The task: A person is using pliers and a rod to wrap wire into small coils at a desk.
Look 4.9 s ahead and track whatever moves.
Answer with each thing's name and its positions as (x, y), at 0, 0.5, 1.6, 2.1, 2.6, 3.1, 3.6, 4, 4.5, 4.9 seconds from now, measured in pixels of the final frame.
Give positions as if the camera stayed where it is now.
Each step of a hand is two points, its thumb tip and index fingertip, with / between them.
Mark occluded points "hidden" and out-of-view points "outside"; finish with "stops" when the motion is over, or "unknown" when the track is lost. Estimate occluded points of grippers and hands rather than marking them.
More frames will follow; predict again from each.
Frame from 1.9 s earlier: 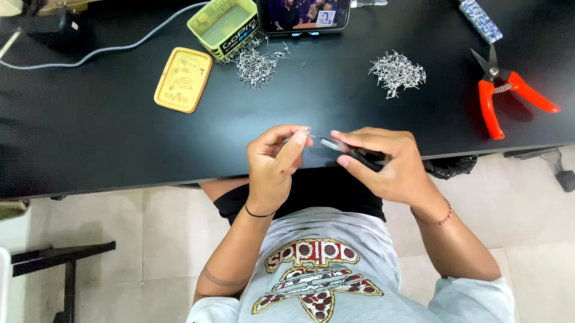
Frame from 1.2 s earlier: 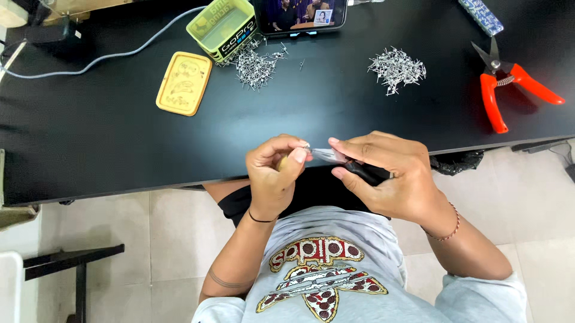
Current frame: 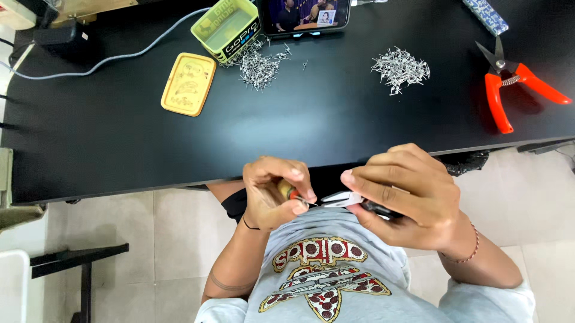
black-handled flat-nose pliers: (361, 201) (353, 212) (410, 101) (384, 116) (380, 129) (362, 142) (341, 150) (340, 152) (339, 151) (345, 147)
wooden-handled coiling rod: (289, 190) (293, 209) (263, 126) (264, 126) (306, 156) (302, 155) (277, 154) (279, 154) (282, 150) (274, 150)
small silver wire piece: (306, 203) (308, 221) hidden hidden hidden hidden hidden hidden hidden hidden
small silver wire piece: hidden hidden hidden hidden (343, 128) (328, 139) (300, 133) (305, 135) (305, 130) (300, 133)
left hand: (307, 204)/(300, 179) (313, 222)/(307, 207) (275, 118)/(250, 81) (276, 119)/(265, 94) (331, 150)/(333, 134) (330, 145)/(329, 131) (295, 139)/(299, 130) (299, 141)/(302, 134) (298, 131)/(297, 136) (291, 132)/(284, 126)
right hand: (347, 199)/(347, 181) (345, 213)/(339, 194) (404, 102)/(396, 99) (370, 121)/(378, 120) (346, 127)/(351, 127) (331, 141)/(334, 139) (324, 154)/(321, 135) (325, 155)/(323, 139) (327, 153)/(321, 136) (332, 151)/(328, 132)

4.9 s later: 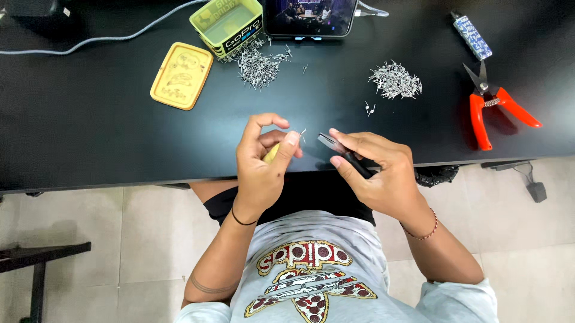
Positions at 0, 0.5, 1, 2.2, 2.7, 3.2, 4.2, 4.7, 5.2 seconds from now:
wooden-handled coiling rod: (276, 151) (277, 152) (279, 157) (280, 143) (285, 140) (281, 148) (286, 150) (290, 152) (283, 155)
small silver wire piece: (303, 135) (298, 132) (303, 137) (300, 123) (301, 121) (302, 130) (307, 131) (309, 134) (309, 138)
left hand: (294, 135)/(288, 127) (303, 142)/(300, 124) (306, 147)/(302, 132) (297, 127)/(299, 116) (299, 126)/(299, 118) (291, 136)/(299, 125) (303, 135)/(304, 128) (309, 143)/(305, 133) (301, 144)/(307, 136)
right hand: (333, 156)/(332, 137) (329, 158)/(328, 139) (324, 161)/(321, 145) (325, 152)/(320, 137) (326, 155)/(322, 140) (327, 157)/(321, 141) (329, 156)/(320, 141) (331, 158)/(323, 145) (330, 161)/(323, 146)

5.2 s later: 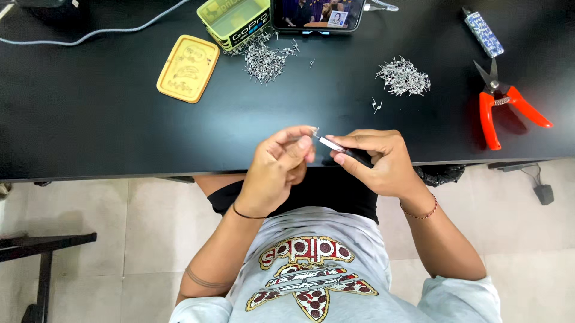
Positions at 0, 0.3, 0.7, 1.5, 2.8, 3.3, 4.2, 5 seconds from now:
black-handled flat-nose pliers: (348, 153) (350, 152) (360, 153) (362, 158) (360, 216) (416, 121) (386, 136) (350, 152)
wooden-handled coiling rod: (289, 150) (291, 150) (291, 149) (289, 153) (300, 210) (262, 125) (315, 158) (283, 149)
small silver wire piece: (315, 133) (317, 132) (318, 131) (312, 139) (314, 222) hidden hidden hidden
small silver wire piece: (374, 103) (374, 103) (374, 103) (374, 103) (374, 103) (374, 103) (348, 134) (309, 133)
left hand: (308, 139)/(314, 131) (316, 136)/(317, 130) (313, 136)/(316, 128) (308, 142)/(311, 137) (317, 224)/(313, 213) (276, 112)/(242, 66) (343, 152)/(348, 133) (306, 137)/(306, 130)
right hand: (337, 156)/(330, 141) (340, 157)/(332, 142) (347, 159)/(344, 143) (348, 162)/(346, 144) (352, 219)/(349, 204) (406, 119)/(405, 117) (352, 135)/(356, 129) (337, 156)/(332, 133)

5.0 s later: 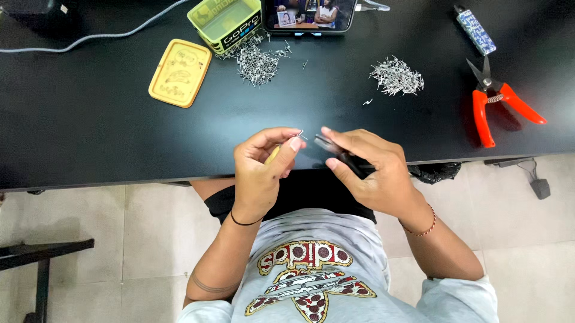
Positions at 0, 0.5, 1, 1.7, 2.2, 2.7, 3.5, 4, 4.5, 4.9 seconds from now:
wooden-handled coiling rod: (276, 153) (277, 154) (276, 150) (273, 150) (277, 150) (284, 141) (289, 147) (286, 157) (291, 152) (287, 151)
small silver wire piece: (301, 135) (305, 139) (306, 134) (295, 130) (302, 130) (302, 123) (309, 129) (312, 140) (315, 134) (312, 132)
left hand: (298, 140)/(298, 132) (300, 142)/(306, 132) (300, 135)/(297, 140) (297, 140)/(297, 122) (300, 137)/(300, 123) (300, 128)/(299, 120) (309, 139)/(303, 123) (302, 145)/(307, 138) (307, 140)/(311, 133) (311, 143)/(306, 129)
right hand: (329, 158)/(324, 136) (327, 160)/(323, 141) (328, 158)/(321, 140) (323, 156)/(321, 139) (325, 155)/(321, 136) (330, 155)/(324, 139) (335, 156)/(327, 143) stops

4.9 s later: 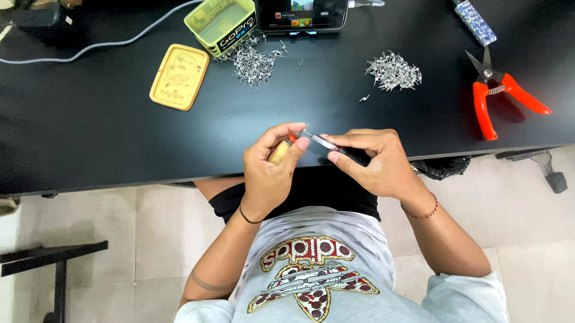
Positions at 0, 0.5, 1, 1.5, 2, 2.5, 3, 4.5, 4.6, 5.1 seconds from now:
black-handled flat-nose pliers: (340, 150) (340, 150) (341, 152) (346, 154) (351, 159) (352, 178) (348, 182) (350, 194) (353, 190) (391, 118)
wooden-handled coiling rod: (283, 150) (286, 149) (286, 153) (282, 155) (278, 156) (276, 172) (278, 175) (282, 185) (269, 178) (243, 128)
small silver wire piece: (305, 130) (308, 130) (310, 134) (309, 135) (301, 141) (299, 166) (304, 171) (304, 189) hidden hidden
left hand: (306, 141)/(301, 128) (305, 140)/(302, 128) (311, 141)/(307, 130) (305, 140)/(308, 133) (294, 148)/(299, 140) (294, 169)/(298, 163) (301, 171)/(301, 167) (301, 188)/(301, 186) (293, 175)/(296, 177) (255, 117)/(244, 91)
right hand: (331, 155)/(324, 142) (333, 155)/(325, 143) (333, 156)/(325, 144) (334, 161)/(328, 145) (338, 163)/(332, 146) (335, 178)/(331, 164) (335, 181)/(329, 168) (331, 192)/(331, 174) (332, 187)/(334, 169) (385, 117)/(384, 117)

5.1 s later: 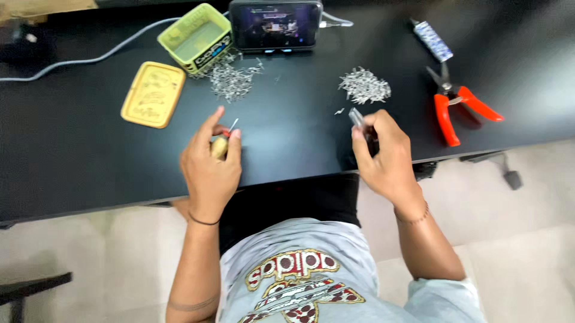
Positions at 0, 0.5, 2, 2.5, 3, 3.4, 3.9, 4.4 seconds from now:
black-handled flat-nose pliers: (365, 129) (351, 116) (308, 160) stops
wooden-handled coiling rod: (222, 144) (225, 147) (249, 166) (251, 163) (246, 165) (250, 168) (252, 161) (252, 156)
small silver wire piece: (340, 111) hidden (272, 145) (273, 145) (268, 142) (268, 146) (274, 140) (268, 136)
left hand: (234, 133)/(222, 108) (239, 137)/(236, 123) (269, 149)/(271, 144) (269, 144)/(268, 148) (263, 146)/(270, 142) (275, 157)/(271, 140) (279, 150)/(276, 136) (271, 142)/(263, 129)
right hand: (359, 129)/(358, 129) (340, 119)/(349, 120) (293, 166)/(289, 146) (295, 168)/(286, 149) (298, 169)/(293, 149) stops

